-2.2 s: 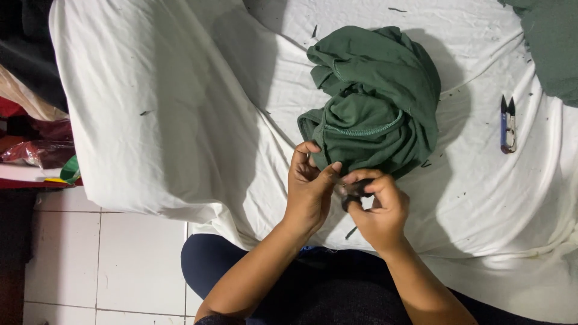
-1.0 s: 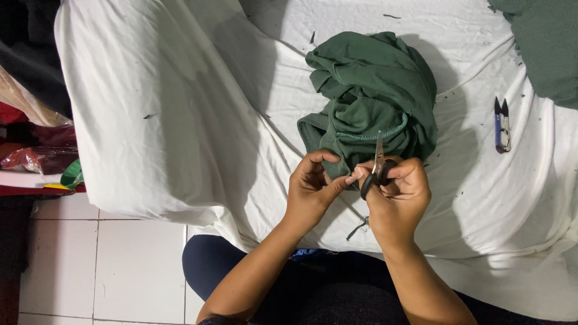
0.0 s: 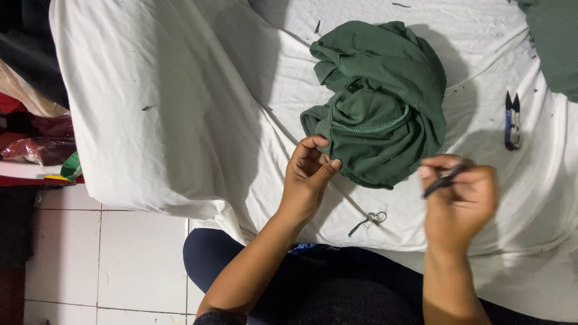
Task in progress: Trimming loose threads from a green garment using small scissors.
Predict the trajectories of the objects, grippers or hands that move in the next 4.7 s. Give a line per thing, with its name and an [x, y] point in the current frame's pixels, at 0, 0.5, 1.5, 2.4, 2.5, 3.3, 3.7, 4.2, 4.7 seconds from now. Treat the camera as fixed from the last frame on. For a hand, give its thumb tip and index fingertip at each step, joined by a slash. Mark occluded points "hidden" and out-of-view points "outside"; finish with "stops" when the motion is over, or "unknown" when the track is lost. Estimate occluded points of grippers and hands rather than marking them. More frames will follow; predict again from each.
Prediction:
small black-handled scissors: [448, 177] [360, 187] [398, 188] [381, 193] [374, 190] [378, 194] [379, 193] [381, 191] [366, 181]
left hand: [337, 163]/[326, 144] [340, 168]/[329, 147] [338, 171]/[325, 147] [337, 168]/[323, 146] [336, 168]/[321, 146] [333, 169]/[320, 146] [334, 170]/[320, 146] [328, 165]/[316, 138] [345, 175]/[322, 142]
right hand: [425, 168]/[451, 174] [363, 182]/[371, 191] [372, 177]/[396, 189] [371, 178]/[387, 195] [384, 185]/[391, 195] [372, 196]/[397, 195] [378, 193]/[399, 195] [372, 198]/[401, 197] [349, 181]/[386, 174]

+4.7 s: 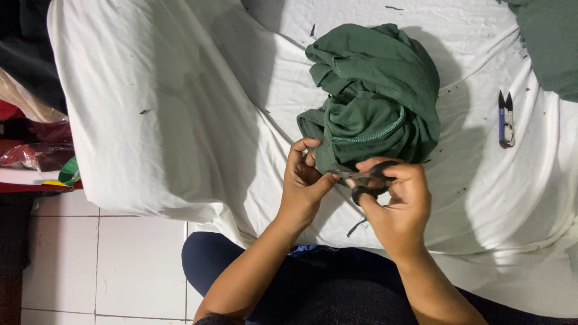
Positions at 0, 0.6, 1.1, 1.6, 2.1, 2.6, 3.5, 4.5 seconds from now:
small black-handled scissors: [363, 180] [385, 166] [339, 183] [367, 172] [369, 172] [345, 177] [351, 203] [375, 215]
left hand: [342, 174]/[319, 142] [340, 176]/[321, 148] [343, 177]/[325, 156] [341, 175]/[328, 155] [345, 175]/[339, 162] [334, 169]/[330, 174] [328, 168]/[327, 165] [322, 167]/[320, 167]
right hand: [346, 180]/[382, 173] [371, 164]/[409, 161] [341, 170]/[360, 182] [357, 170]/[387, 165] [351, 174]/[384, 165] [338, 185]/[363, 173] [347, 219]/[353, 227] [363, 234]/[378, 225]

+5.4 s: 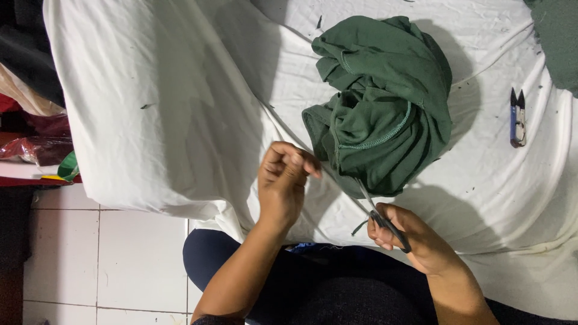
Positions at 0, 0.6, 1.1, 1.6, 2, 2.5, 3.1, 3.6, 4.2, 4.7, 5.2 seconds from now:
small black-handled scissors: [378, 215] [379, 187] [381, 166] [391, 176] [369, 179] [386, 186] [398, 181] [366, 189] [412, 173] [376, 181] [375, 181]
left hand: [300, 155]/[300, 159] [307, 174]/[309, 169] [345, 172]/[349, 161] [332, 165]/[336, 162] [340, 171]/[337, 168] [341, 170]/[334, 169] [342, 170]/[332, 171] [347, 174]/[337, 166] [342, 178]/[335, 167] [343, 174]/[337, 166] [344, 177]/[335, 159]
right hand: [376, 232]/[377, 236] [356, 197]/[397, 175] [358, 175]/[393, 155] [363, 180]/[404, 162] [359, 181]/[399, 169] [375, 185]/[410, 174] [380, 177]/[426, 175] [348, 179]/[390, 174] [381, 162]/[419, 157] [361, 176]/[397, 167] [352, 174]/[390, 163]

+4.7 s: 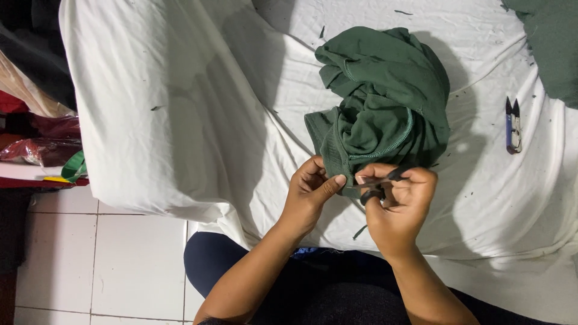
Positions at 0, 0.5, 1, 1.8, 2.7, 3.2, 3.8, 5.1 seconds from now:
small black-handled scissors: [378, 184] [378, 184] [389, 183] [355, 224] [353, 213] [352, 215] [379, 189] [414, 203]
left hand: [345, 178]/[340, 170] [347, 180]/[338, 163] [352, 177]/[346, 163] [341, 175]/[339, 175] [344, 178]/[342, 178] [341, 176]/[340, 178] [343, 176]/[330, 158] [338, 177]/[318, 156]
right hand: [364, 180]/[399, 171] [355, 177]/[392, 167] [362, 179]/[393, 164] [345, 237]/[347, 246] [340, 222]/[354, 233] [344, 219]/[353, 233] [363, 194]/[388, 196] [381, 192]/[406, 199]

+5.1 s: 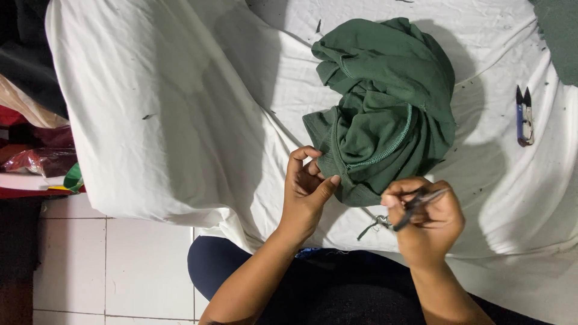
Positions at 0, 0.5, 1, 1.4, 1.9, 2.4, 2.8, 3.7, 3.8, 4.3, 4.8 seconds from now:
small black-handled scissors: [415, 204] [366, 191] [371, 192] [373, 191] [393, 194] [373, 185] [374, 186] [376, 189] [377, 188] [377, 211] [357, 224]
left hand: [336, 179]/[315, 158] [345, 183]/[324, 160] [346, 175]/[329, 151] [350, 184]/[332, 159] [345, 179]/[339, 163] [353, 182]/[348, 170] [351, 180]/[348, 173] [353, 177]/[347, 173] [349, 175]/[345, 173] [338, 173]/[339, 178] [339, 175]/[341, 179]
right hand: [381, 193]/[407, 200] [356, 177]/[377, 192] [365, 179]/[385, 195] [363, 181]/[383, 193] [367, 182]/[396, 193] [361, 180]/[383, 188] [362, 179]/[386, 188] [359, 183]/[381, 190] [358, 183]/[382, 190] [357, 228]/[361, 224] [352, 235]/[353, 244]

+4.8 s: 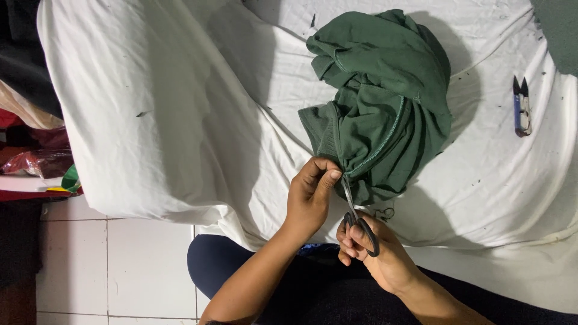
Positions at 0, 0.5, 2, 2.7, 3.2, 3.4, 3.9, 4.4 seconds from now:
small black-handled scissors: [355, 218] [353, 216] [348, 209] [379, 161] [407, 168] [404, 170] [384, 164] [377, 100]
left hand: [336, 169]/[338, 173] [336, 170]/[337, 174] [338, 171]/[339, 175] [356, 199]/[351, 203] [335, 163]/[328, 160] [343, 166]/[322, 154] [337, 185]/[322, 149] [314, 182]/[311, 153]
right hand: [349, 229]/[351, 238] [346, 227]/[353, 237] [342, 222]/[346, 232] [363, 171]/[385, 179] [374, 175]/[396, 181] [380, 185]/[398, 189] [371, 155]/[403, 173] [378, 119]/[400, 119]

